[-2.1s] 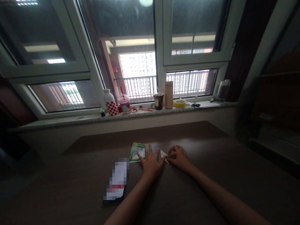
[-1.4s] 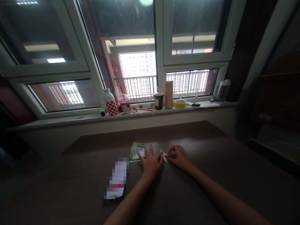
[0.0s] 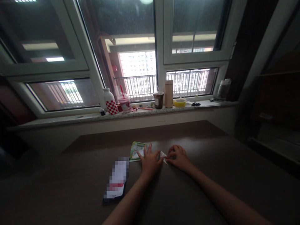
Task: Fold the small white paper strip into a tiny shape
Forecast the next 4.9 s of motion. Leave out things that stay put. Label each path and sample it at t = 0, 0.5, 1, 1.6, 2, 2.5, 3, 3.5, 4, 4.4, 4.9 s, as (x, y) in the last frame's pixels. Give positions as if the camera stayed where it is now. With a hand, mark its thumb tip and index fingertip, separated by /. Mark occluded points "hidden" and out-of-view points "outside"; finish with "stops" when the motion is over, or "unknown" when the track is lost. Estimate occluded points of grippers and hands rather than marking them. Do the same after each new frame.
left hand: (163, 157)/(161, 151) (163, 159)/(162, 153) (163, 158)/(161, 150) (163, 158)/(162, 151) (163, 158)/(160, 149) (163, 161)/(163, 155) (162, 161)/(163, 157) (160, 159)/(159, 156) (161, 159)/(161, 158) stops

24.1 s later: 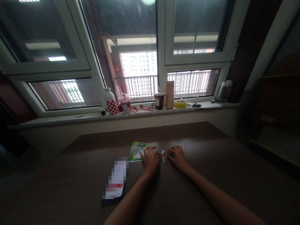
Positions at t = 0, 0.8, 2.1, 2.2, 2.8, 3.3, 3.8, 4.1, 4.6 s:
left hand: (161, 156)/(162, 156) (162, 157)/(163, 155) (162, 156)/(163, 155) (163, 156)/(163, 154) (164, 159)/(163, 154) (167, 166)/(163, 154) (165, 158)/(163, 155) (165, 161)/(163, 154) (165, 163)/(163, 155)

